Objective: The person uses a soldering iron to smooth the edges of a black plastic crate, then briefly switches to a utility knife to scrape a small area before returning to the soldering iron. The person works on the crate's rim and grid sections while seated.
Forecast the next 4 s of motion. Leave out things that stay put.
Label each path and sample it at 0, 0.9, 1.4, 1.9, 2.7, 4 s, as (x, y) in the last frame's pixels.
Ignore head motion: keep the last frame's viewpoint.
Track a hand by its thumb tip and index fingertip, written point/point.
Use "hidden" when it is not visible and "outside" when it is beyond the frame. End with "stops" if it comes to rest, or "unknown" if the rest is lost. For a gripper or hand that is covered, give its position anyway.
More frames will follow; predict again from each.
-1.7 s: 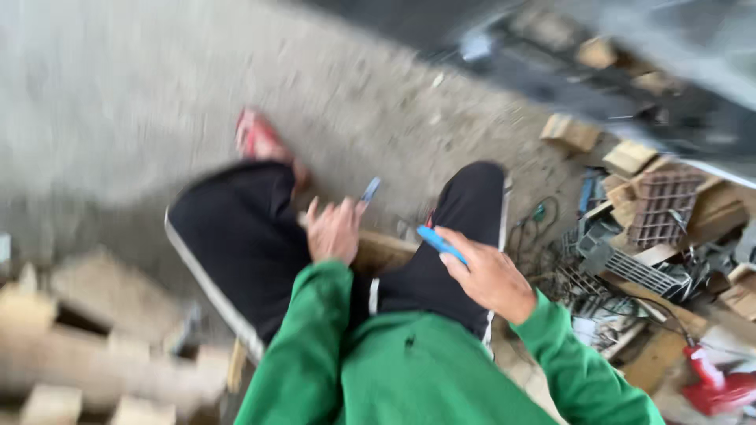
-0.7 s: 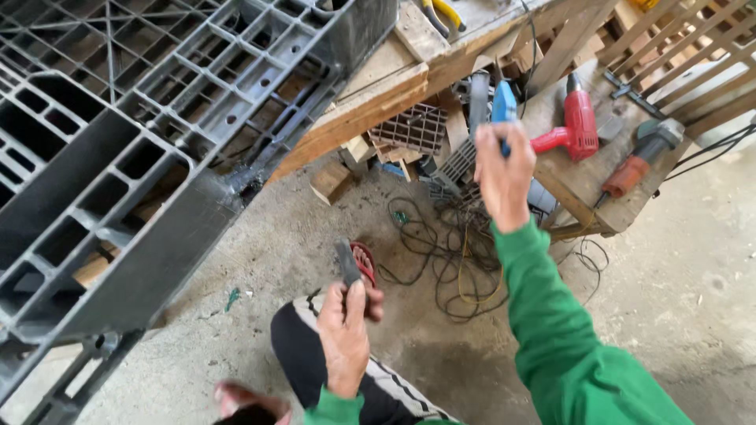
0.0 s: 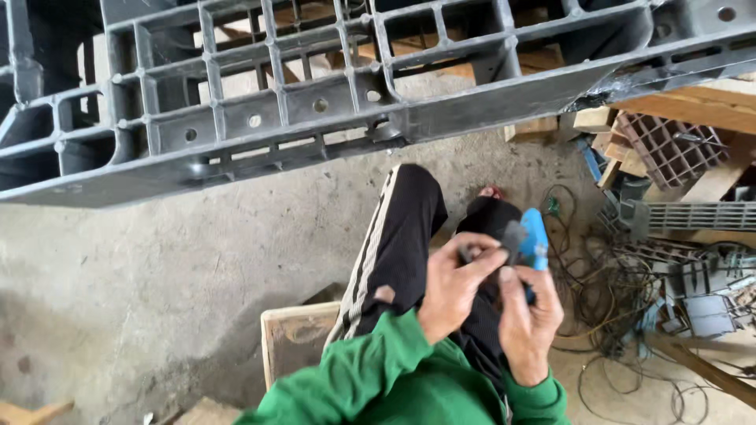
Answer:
blue-handled knife: (534, 236) (441, 255) (445, 256) (441, 255) (543, 327) outside
short black plastic strip: (502, 243) (301, 104) (270, 141) (267, 158) (385, 246) outside
left hand: (500, 261)/(497, 257) (291, 119)/(312, 110) (268, 135)/(295, 106) (292, 144)/(294, 128) (373, 253)/(380, 248) outside
right hand: (509, 273)/(508, 275) (446, 287)/(450, 284) (448, 289)/(452, 287) (445, 288)/(450, 285) (463, 336)/(482, 315) outside

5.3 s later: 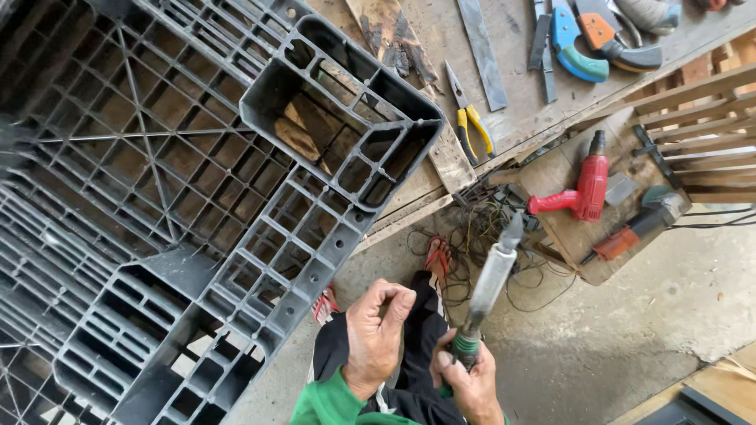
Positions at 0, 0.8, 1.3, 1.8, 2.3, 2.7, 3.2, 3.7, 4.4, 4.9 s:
green-handled soldering iron: (476, 316) (546, 311) (533, 237) (441, 267) (407, 274) (420, 282) (467, 375) (439, 384) (424, 386) (404, 396)
white plastic tub with green cloth: hidden (380, 5) (318, 33) (186, 235) (217, 234) (230, 278) hidden hidden hidden hidden
left hand: (413, 293)/(409, 299) (373, 3)/(388, 31) (297, 43)/(316, 68) (157, 317)/(184, 324) (168, 300)/(186, 320) (266, 360)/(253, 354) (344, 416)/(340, 415) outside (336, 391)/(325, 383) (323, 389)/(326, 374)
right hand: (441, 356)/(443, 344) (517, 325)/(521, 312) (478, 283)/(478, 271) (444, 310)/(442, 291) (417, 310)/(417, 295) (422, 321)/(420, 305) (472, 400)/(477, 375) (462, 414)/(462, 387) (457, 413)/(448, 383) outside/(430, 400)

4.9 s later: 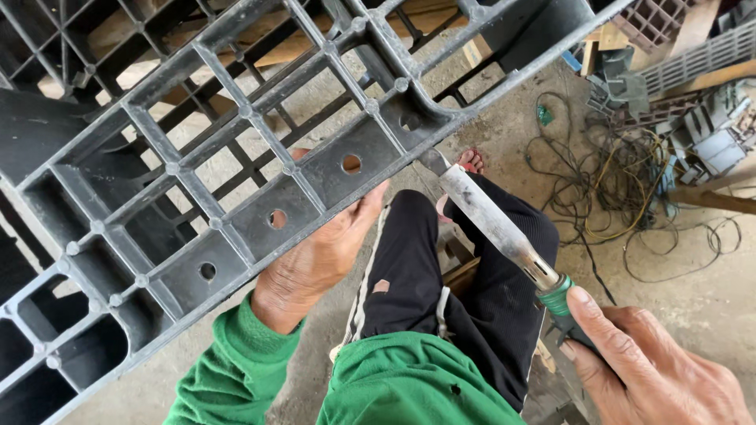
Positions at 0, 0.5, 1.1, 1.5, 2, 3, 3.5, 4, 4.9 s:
green-handled soldering iron: (534, 266) (521, 261) (507, 239) (514, 250) (513, 258) (510, 246) (518, 239) (515, 244) (523, 247)
left hand: (365, 203)/(380, 175) (347, 193)/(373, 164) (375, 195)/(378, 176) (378, 186)/(384, 173) (379, 201)/(385, 177) (378, 206)/(378, 181) (343, 190)/(341, 171) (342, 195)/(342, 173) (345, 198)/(335, 175)
right hand: (579, 359)/(580, 292) (557, 352)/(567, 284) (549, 331)/(556, 258) (556, 335)/(558, 268) (553, 337)/(558, 273) (554, 333)/(558, 255) (561, 331)/(570, 255) (554, 331)/(557, 256) (559, 340)/(562, 269)

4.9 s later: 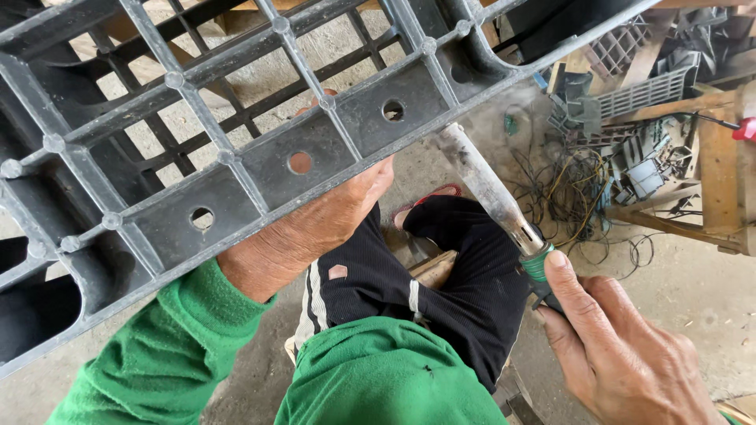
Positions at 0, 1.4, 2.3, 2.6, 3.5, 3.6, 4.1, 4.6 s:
green-handled soldering iron: (522, 233) (519, 239) (511, 238) (516, 240) (507, 240) (514, 232) (541, 274) (533, 285)
left hand: (362, 157)/(355, 129) (358, 168)/(363, 128) (377, 160)/(374, 123) (381, 158)/(377, 121) (378, 155)/(370, 133) (368, 153)/(363, 144) (393, 172)/(405, 154) (409, 165)/(420, 141)
right hand: (550, 325)/(561, 254) (556, 337)/(563, 260) (545, 333)/(554, 258) (550, 335)/(557, 255) (537, 336)/(551, 255) (548, 334)/(559, 253) (548, 347)/(565, 295) (535, 357)/(533, 301)

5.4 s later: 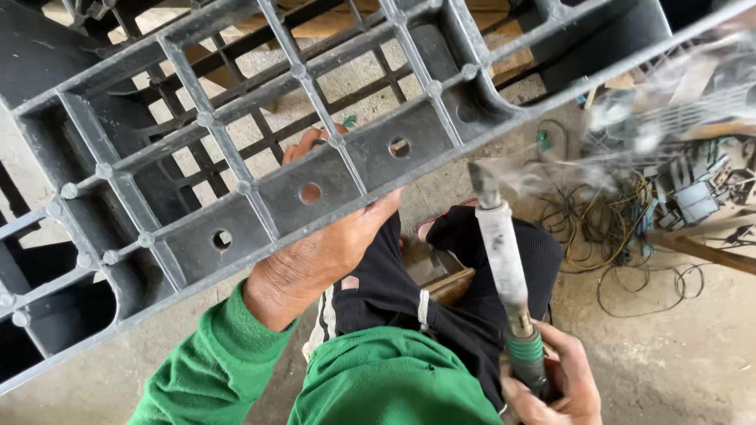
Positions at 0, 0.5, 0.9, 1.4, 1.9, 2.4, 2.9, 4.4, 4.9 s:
green-handled soldering iron: (517, 316) (527, 289) (528, 288) (521, 284) (514, 277) (532, 282) (537, 279) (517, 281) (533, 283)
left hand: (384, 190)/(395, 160) (379, 181)/(381, 147) (362, 176)/(376, 144) (379, 173)/(388, 146) (387, 174)/(400, 154) (383, 179)/(402, 156) (384, 184)/(392, 175) (401, 177)/(387, 146) (386, 172)/(389, 143)
right hand: (508, 377)/(531, 323) (538, 345)/(564, 300) (544, 352)/(567, 297) (542, 350)/(557, 289) (532, 341)/(555, 280) (562, 353)/(570, 290) (566, 355)/(582, 283) (537, 346)/(549, 289) (540, 349)/(562, 283)

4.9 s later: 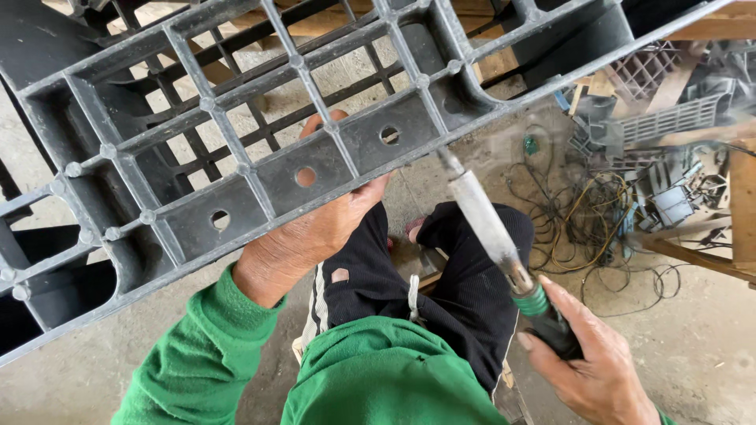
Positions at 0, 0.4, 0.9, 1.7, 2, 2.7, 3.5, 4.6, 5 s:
green-handled soldering iron: (517, 275) (519, 253) (524, 255) (519, 252) (522, 256) (534, 242) (548, 255) (517, 257) (493, 279)
left hand: (377, 163)/(380, 134) (367, 180)/(353, 140) (365, 187)/(358, 155) (344, 173)/(342, 152) (338, 170)/(340, 157) (335, 170)/(335, 156) (337, 168)/(334, 153) (341, 173)/(334, 150) (345, 174)/(340, 147)
right hand: (524, 339)/(545, 276) (543, 330)/(556, 259) (555, 326)/(558, 255) (564, 344)/(564, 274) (572, 328)/(571, 275) (576, 307)/(573, 263) (594, 315)/(593, 278) (557, 331)/(557, 265) (538, 355)/(536, 291)

